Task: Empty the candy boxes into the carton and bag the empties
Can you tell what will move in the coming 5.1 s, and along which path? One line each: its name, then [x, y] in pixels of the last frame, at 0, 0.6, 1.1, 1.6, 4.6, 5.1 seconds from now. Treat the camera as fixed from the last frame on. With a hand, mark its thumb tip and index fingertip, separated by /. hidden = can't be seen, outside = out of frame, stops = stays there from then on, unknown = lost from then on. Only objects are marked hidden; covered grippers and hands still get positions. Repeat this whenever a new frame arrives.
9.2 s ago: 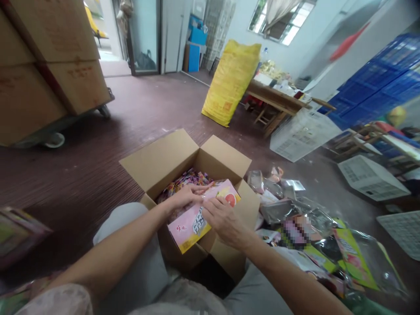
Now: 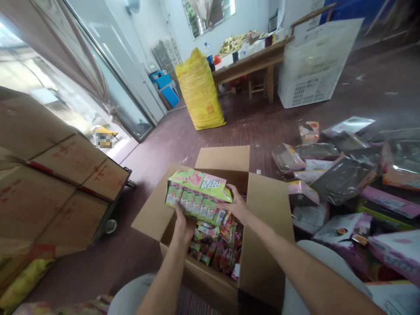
green candy box: [198, 196] [198, 202] [202, 200] [201, 205] [384, 223] [384, 223]
orange and white grapefruit candy box: hidden hidden hidden hidden [198, 251] [198, 237]
left hand: [171, 202]/[185, 196] [167, 209]/[183, 207] [162, 209]/[178, 206] [158, 208]/[171, 204] [185, 247]/[200, 240] [194, 236]/[196, 230]

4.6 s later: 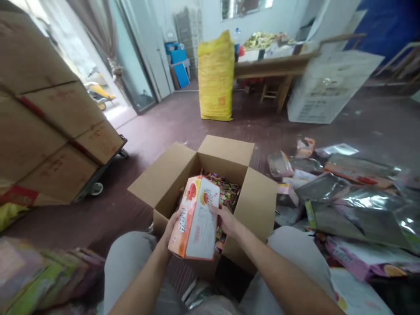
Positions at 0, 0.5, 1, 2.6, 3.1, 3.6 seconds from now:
orange and white grapefruit candy box: [196, 219] [197, 208] [198, 216] [201, 220] [199, 204] [205, 200]
left hand: [184, 213]/[196, 212] [196, 205]/[195, 202] [198, 213]/[197, 206] [191, 208]/[202, 211] [189, 194]/[197, 196] [203, 196]/[201, 188]
right hand: [207, 209]/[205, 204] [209, 193]/[209, 200] [212, 195]/[201, 201] unknown

